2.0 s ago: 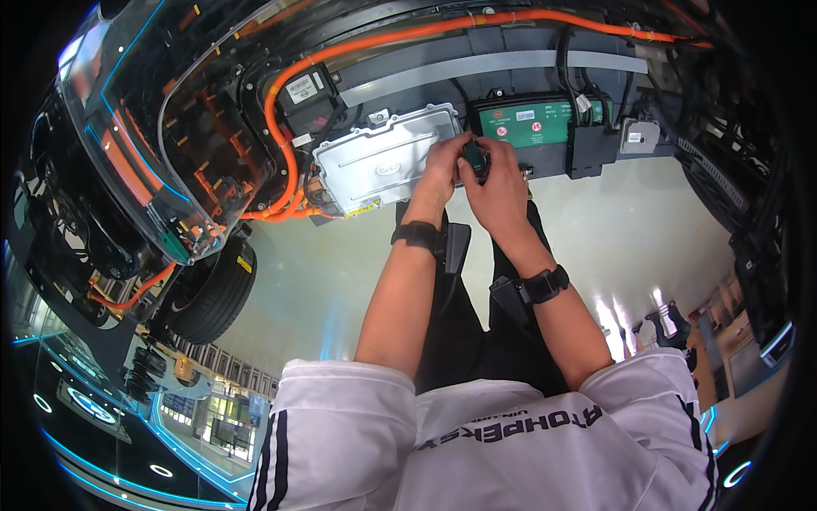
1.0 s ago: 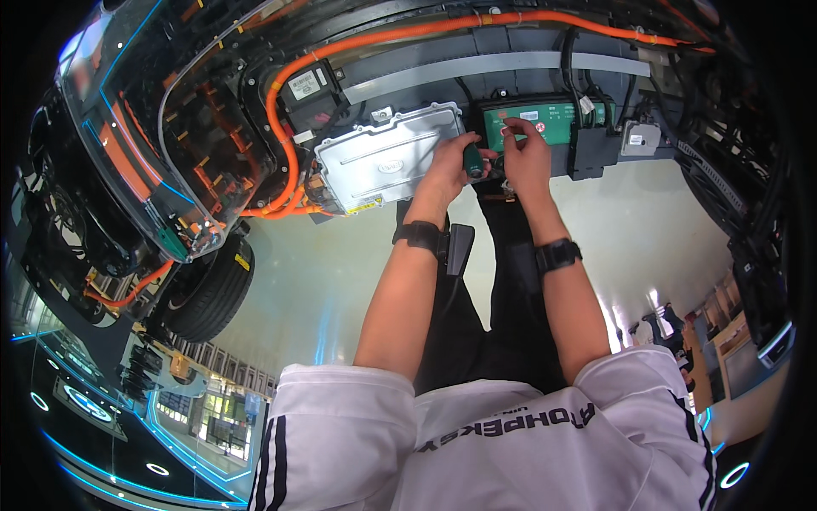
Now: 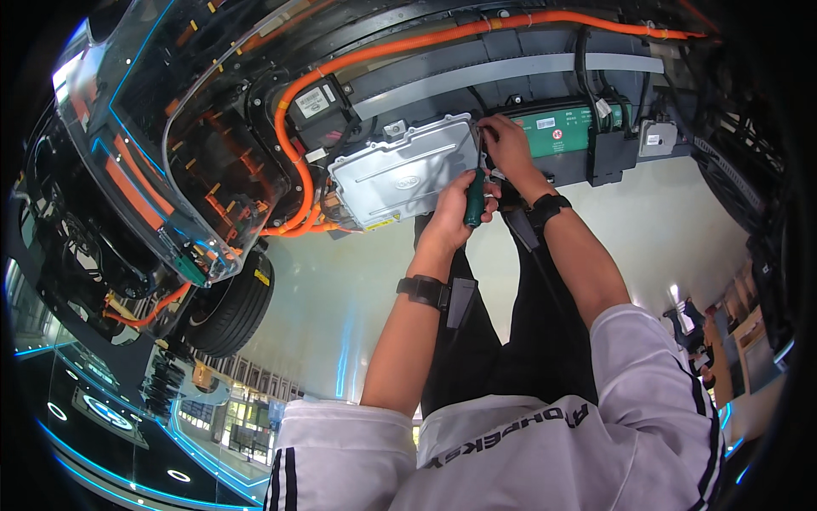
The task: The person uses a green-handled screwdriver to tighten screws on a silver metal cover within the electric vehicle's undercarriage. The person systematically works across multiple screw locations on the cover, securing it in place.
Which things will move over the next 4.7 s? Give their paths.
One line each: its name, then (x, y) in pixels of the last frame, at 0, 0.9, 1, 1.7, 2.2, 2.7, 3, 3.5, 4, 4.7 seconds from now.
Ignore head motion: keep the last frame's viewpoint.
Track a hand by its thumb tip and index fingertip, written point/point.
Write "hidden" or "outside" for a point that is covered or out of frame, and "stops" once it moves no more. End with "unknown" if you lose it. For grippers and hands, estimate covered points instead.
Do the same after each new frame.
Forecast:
green-handled screwdriver: (477, 183) (326, 304) (313, 309) (404, 242) (466, 188) (467, 164) (465, 165) (462, 167) (463, 171) (466, 158)
left hand: (472, 170)/(486, 173) (333, 279)/(337, 279) (317, 290)/(321, 289) (205, 236)/(202, 239) (396, 181)/(401, 186) (454, 132)/(470, 136) (457, 132)/(470, 137) (453, 135)/(465, 136) (456, 138)/(466, 138) (458, 130)/(469, 137)
right hand: (483, 128)/(480, 122) (364, 281)/(351, 276) (352, 300)/(346, 298) (432, 248)/(446, 267) (475, 206)/(468, 217) (471, 179)/(466, 193) (466, 178)/(461, 191) (466, 181)/(461, 189) (468, 185)/(464, 187) (469, 161)/(467, 173)

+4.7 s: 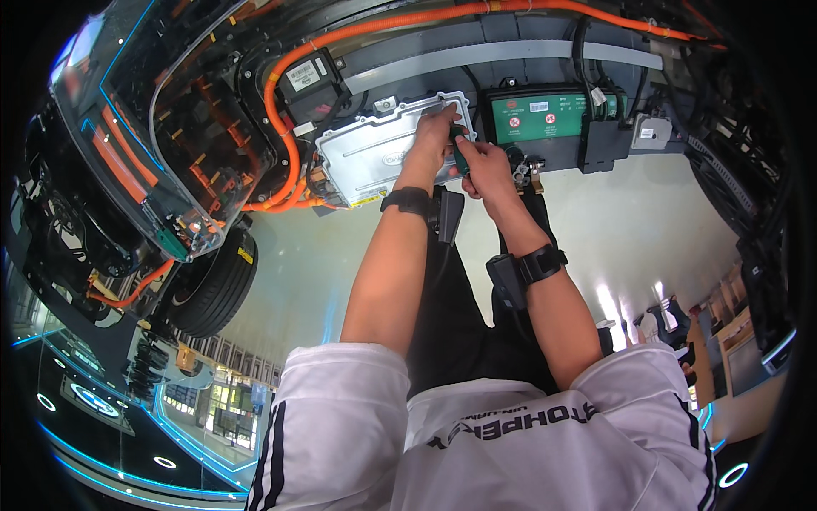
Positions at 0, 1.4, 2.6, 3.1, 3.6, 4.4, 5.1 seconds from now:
green-handled screwdriver: (456, 137) (458, 133) (463, 134) (449, 149) (446, 144) (447, 148) (452, 153)
left hand: (449, 108)/(460, 116) (447, 111)/(464, 119) (451, 119)/(467, 130) (450, 122)/(459, 137) (446, 123)/(461, 131) (446, 123)/(456, 135) (453, 123)/(453, 134)
right hand: (459, 139)/(457, 151) (456, 147)/(465, 123) (474, 134)/(455, 152) (457, 143)/(447, 151) stops

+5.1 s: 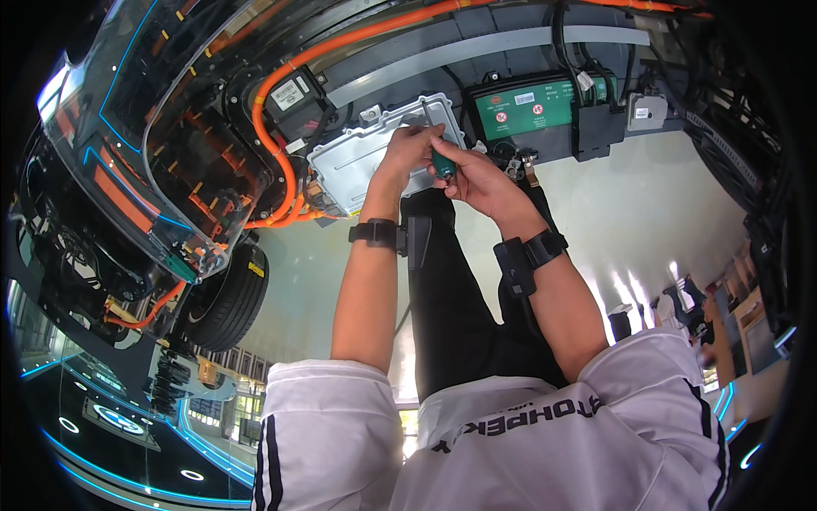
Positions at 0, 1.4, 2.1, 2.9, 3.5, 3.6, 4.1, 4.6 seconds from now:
green-handled screwdriver: (439, 157) (444, 140) (440, 142) (442, 142) (485, 166) (478, 164) (471, 167) (470, 164)
left hand: (437, 126)/(440, 136) (434, 114)/(417, 100) (424, 100)/(409, 104) stops
right hand: (443, 141)/(427, 155) (448, 130)/(434, 143) (440, 136)/(432, 153) (446, 141)/(441, 154) (488, 167)/(480, 179) (482, 168)/(474, 178) stops

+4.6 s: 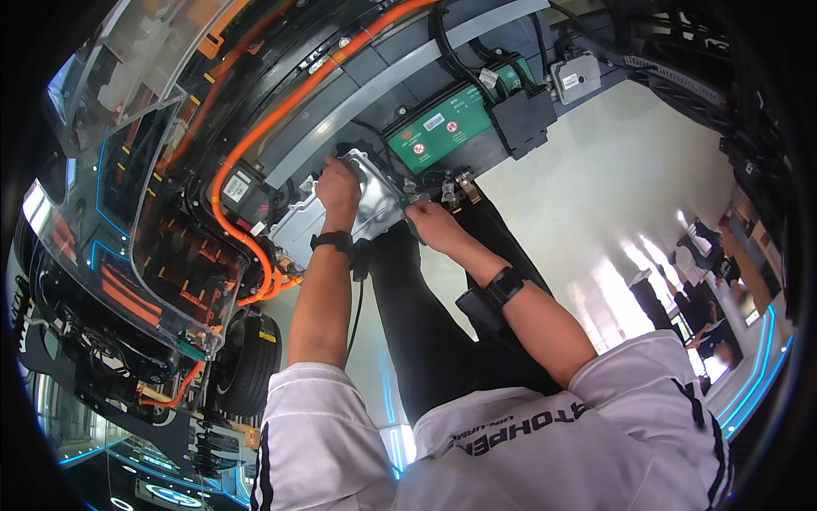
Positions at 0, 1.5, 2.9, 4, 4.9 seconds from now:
green-handled screwdriver: (403, 203) (423, 209) (359, 214) (355, 219) (327, 207)
left hand: (345, 159)/(336, 166) (193, 334)/(196, 335) (340, 194)/(350, 189) (340, 193)/(350, 191) (320, 193)/(332, 197)
right hand: (408, 207)/(408, 214) (419, 201)/(417, 211) (364, 224)/(371, 215) (359, 224)/(358, 232) (316, 219)/(327, 209)

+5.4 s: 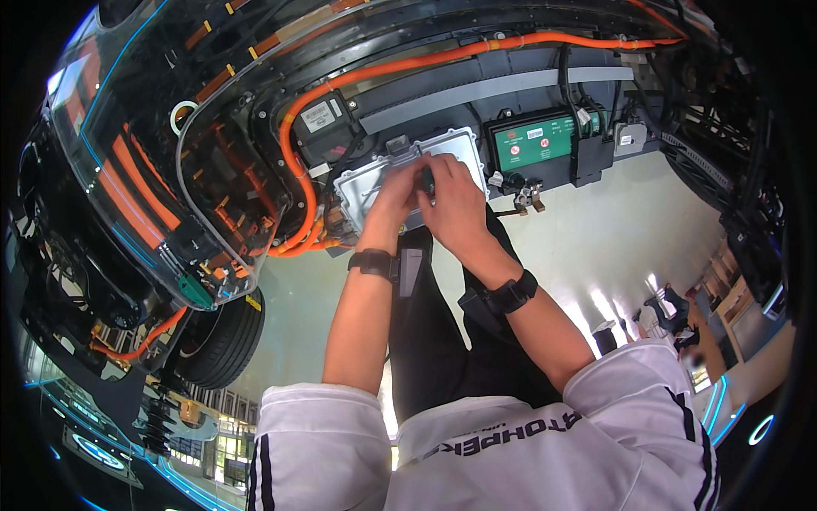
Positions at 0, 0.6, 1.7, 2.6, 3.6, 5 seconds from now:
left hand: (418, 157)/(432, 161) (424, 159)/(435, 167) (423, 163)/(436, 172) (421, 156)/(430, 166) (415, 144)/(408, 153) (427, 155)/(437, 168)
right hand: (422, 184)/(432, 160) (431, 195)/(436, 167) (436, 193)/(432, 169) (428, 189)/(444, 170) (438, 196)/(442, 173) (434, 195)/(447, 169)

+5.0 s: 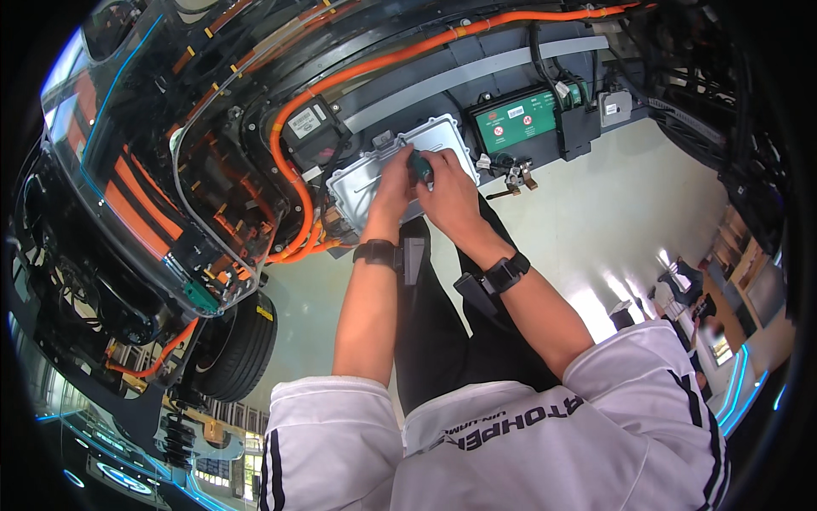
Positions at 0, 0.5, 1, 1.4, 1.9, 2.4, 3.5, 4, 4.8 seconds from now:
green-handled screwdriver: (417, 164) (422, 158) (428, 155) (425, 158) (447, 159) (458, 168) (457, 171) (477, 180) (438, 225)
left hand: (409, 144)/(421, 156) (400, 153)/(407, 164) (403, 136)/(390, 141) (400, 134)/(384, 143) (400, 135)/(389, 146) (396, 140)/(389, 147) (395, 147)/(391, 160) (235, 272)/(230, 274) (228, 280)/(229, 272)
right hand: (419, 181)/(428, 154) (436, 186)/(427, 164) (449, 181)/(431, 162) (435, 178)/(429, 159) (459, 183)/(454, 163) (468, 188)/(464, 170) (471, 189)/(467, 172) (493, 192)/(488, 176) (450, 239)/(451, 221)

